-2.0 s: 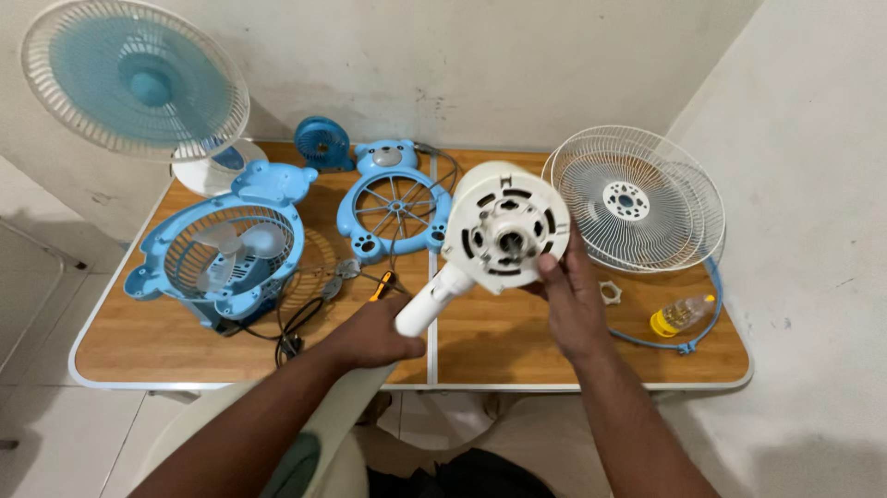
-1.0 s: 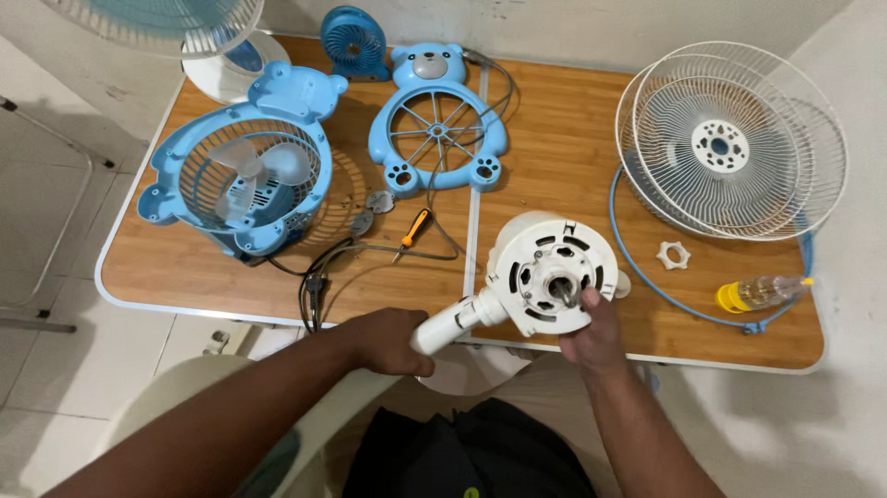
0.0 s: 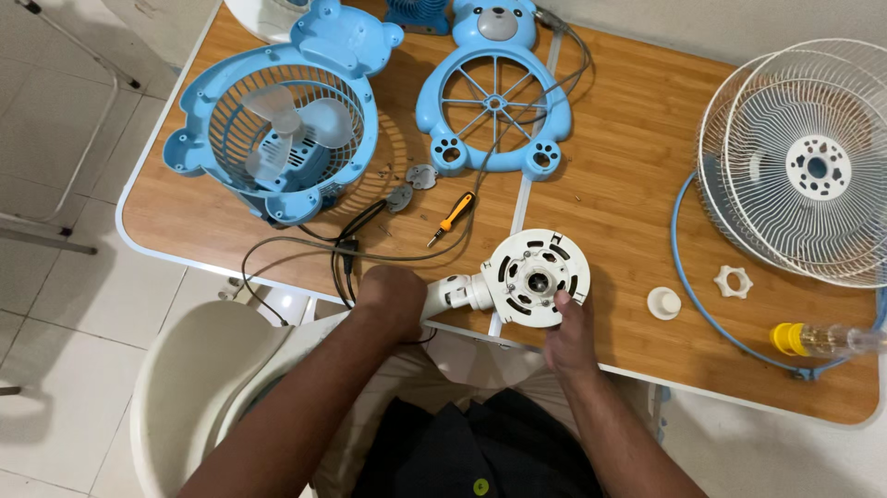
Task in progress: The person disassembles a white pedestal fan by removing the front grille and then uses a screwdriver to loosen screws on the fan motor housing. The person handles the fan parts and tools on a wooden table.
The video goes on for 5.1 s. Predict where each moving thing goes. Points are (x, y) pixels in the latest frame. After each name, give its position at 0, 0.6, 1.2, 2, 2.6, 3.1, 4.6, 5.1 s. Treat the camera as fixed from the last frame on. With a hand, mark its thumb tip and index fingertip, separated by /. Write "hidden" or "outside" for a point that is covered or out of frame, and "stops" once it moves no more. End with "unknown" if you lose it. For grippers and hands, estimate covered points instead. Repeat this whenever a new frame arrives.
white pedestal fan body with motor housing: (535, 278) (525, 277) (521, 277) (534, 278) (527, 273) (530, 276) (514, 291) (517, 286)
orange and black screwdriver: (452, 219) (452, 219) (452, 219) (456, 221) (458, 229) (580, 189) (500, 255) (510, 236)
left hand: (416, 331)/(407, 306) (521, 336)/(496, 234) (524, 335)/(500, 237) (522, 336)/(498, 233) (519, 328)/(493, 230) (525, 336)/(495, 232) (522, 332)/(496, 228) (525, 328)/(486, 221)
right hand: (559, 293)/(553, 264) (546, 293)/(549, 264) (640, 289)/(643, 281) (472, 215)/(442, 195) (471, 221)/(456, 208) (588, 182)/(578, 168) (479, 266)/(507, 240) (484, 253)/(492, 227)

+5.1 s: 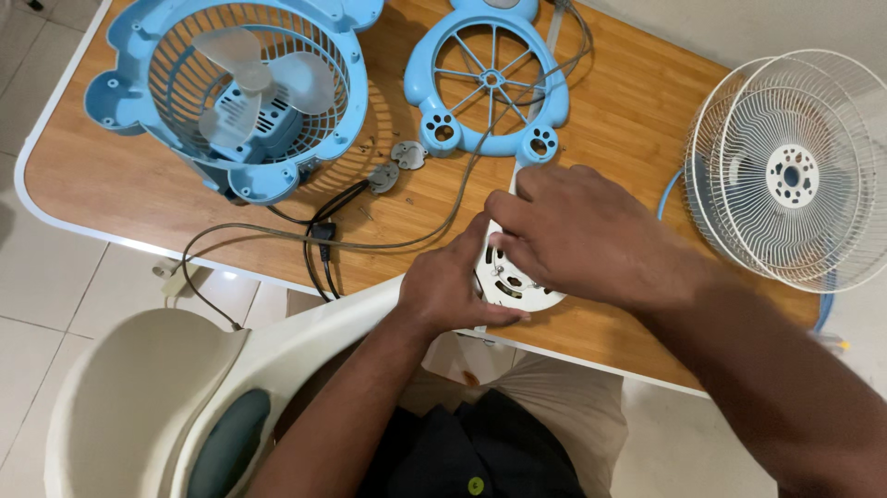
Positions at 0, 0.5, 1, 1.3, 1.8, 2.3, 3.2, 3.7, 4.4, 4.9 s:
white pedestal fan body with motor housing: (516, 279) (526, 264) (522, 267) (520, 273) (522, 260) stops
orange and black screwdriver: (516, 223) (529, 205) (515, 222) (506, 231) (516, 227) (518, 225) (523, 202) hidden hidden (495, 216)
right hand: (501, 245)/(510, 217) (507, 227)/(540, 195) (515, 248)/(512, 224) (500, 258)/(493, 213) (525, 238)/(508, 204) (524, 233)/(500, 188) (505, 203)/(501, 195) (517, 203)/(506, 225) (499, 200)/(500, 209) (487, 220)/(495, 209)

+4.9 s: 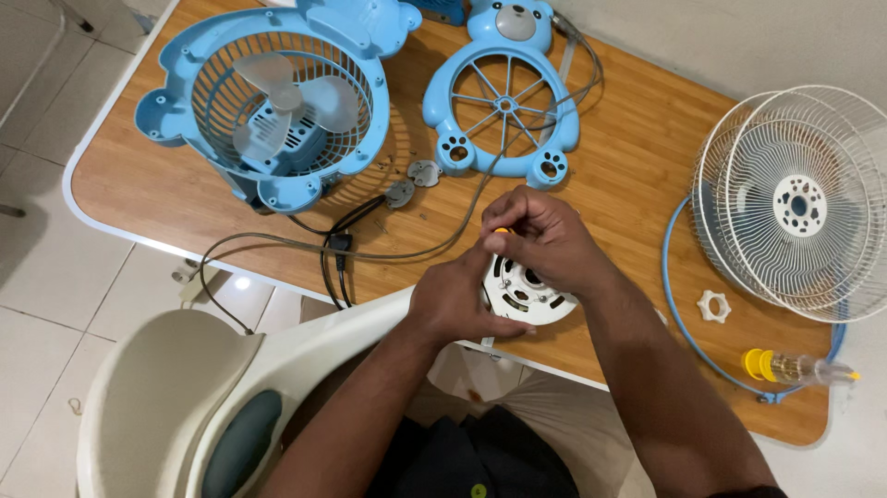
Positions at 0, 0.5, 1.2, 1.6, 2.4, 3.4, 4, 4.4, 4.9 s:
orange and black screwdriver: (500, 234) (527, 229) hidden hidden hidden hidden hidden hidden hidden
right hand: (494, 240)/(502, 230) (506, 236)/(522, 227) (536, 265)/(510, 238) (522, 247)/(559, 238) (538, 262)/(543, 249) (542, 261)/(544, 250) (535, 260)/(553, 248) (537, 264)/(544, 250) (538, 265)/(539, 245)

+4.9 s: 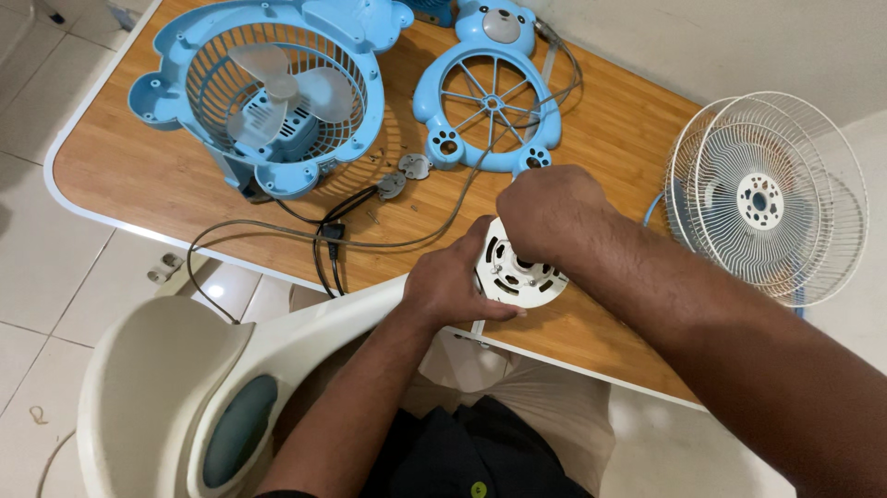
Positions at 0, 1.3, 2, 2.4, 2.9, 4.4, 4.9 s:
white pedestal fan body with motor housing: (518, 273) (519, 274) (522, 269) (521, 270) (513, 284) (487, 284) (496, 287)
left hand: (514, 320)/(489, 215) (518, 322)/(490, 214) (515, 322)/(490, 216) (515, 321)/(493, 218) (516, 321)/(494, 215) (514, 310)/(499, 241) (508, 309)/(488, 247)
right hand: (536, 250)/(536, 232) (534, 247)/(539, 237) (536, 247)/(541, 233) (536, 252)/(539, 238) (520, 270)/(517, 250) (506, 271)/(501, 253) (500, 260)/(492, 247)

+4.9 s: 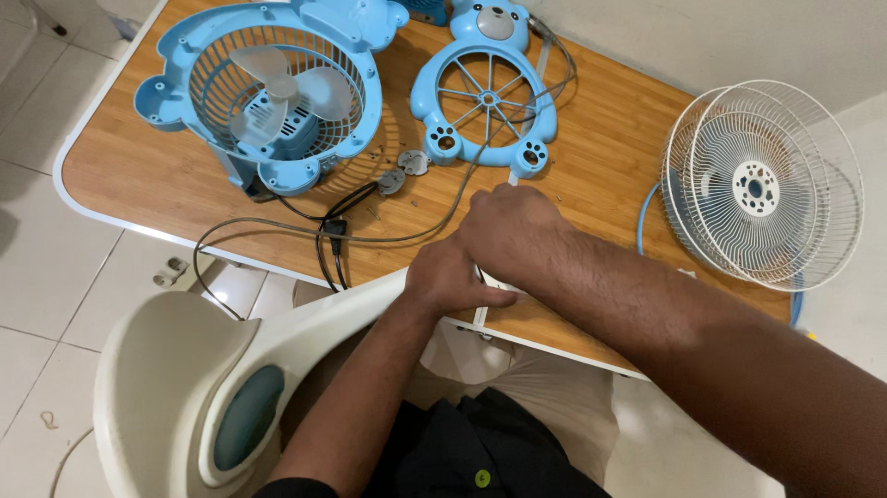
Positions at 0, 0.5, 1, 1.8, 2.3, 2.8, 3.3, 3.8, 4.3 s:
white pedestal fan body with motor housing: (496, 281) (496, 279) (481, 278) (508, 262) (506, 262) (511, 267) (509, 262) stops
orange and black screwdriver: hidden hidden hidden (531, 234) (537, 238) (543, 239) (548, 238) (553, 237) (557, 237)
left hand: (509, 302)/(488, 242) (508, 303)/(486, 245) (511, 303)/(496, 238) (513, 303)/(477, 200) (511, 304)/(497, 224) (499, 271)/(498, 229) (489, 265)/(487, 244) stops
right hand: (499, 253)/(491, 241) (485, 253)/(476, 237) (510, 271)/(502, 257) (501, 236)/(500, 200) (509, 224)/(501, 194) (500, 244)/(502, 209) (508, 236)/(511, 206) (514, 236)/(517, 191) (520, 231)/(515, 194)

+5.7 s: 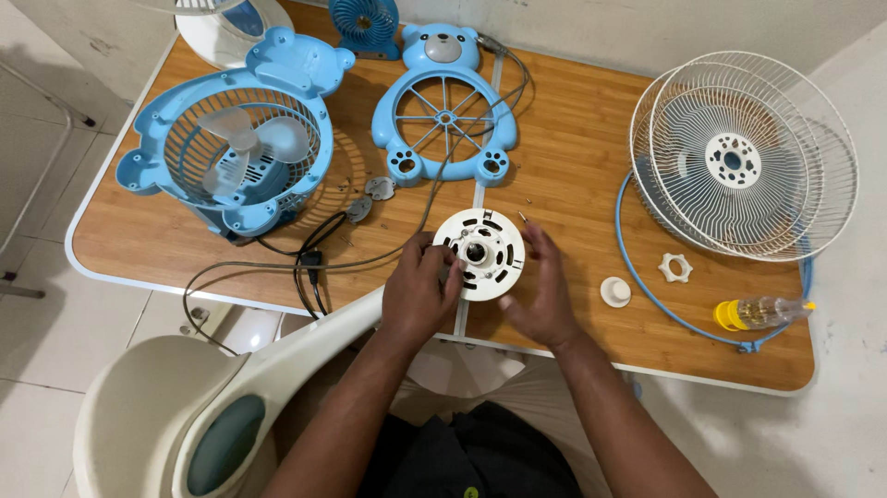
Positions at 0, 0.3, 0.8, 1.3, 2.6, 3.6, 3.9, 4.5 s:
white pedestal fan body with motor housing: (478, 255) (477, 255) (477, 255) (479, 255) (478, 252) (471, 252) (462, 256) (460, 260)
orange and black screwdriver: (528, 224) (528, 224) (528, 224) (528, 224) (528, 224) (507, 204) (417, 243) (411, 245)
left hand: (459, 267)/(449, 258) (459, 270)/(451, 263) (456, 267)/(446, 253) (455, 268)/(449, 253) (473, 316)/(448, 220) (469, 310)/(432, 214) stops
right hand: (502, 294)/(535, 228) (471, 302)/(500, 223) (475, 304)/(500, 224) (476, 303)/(502, 225) (472, 303)/(503, 223) (545, 215)/(543, 193) (468, 261)/(467, 231) (446, 258)/(464, 242)

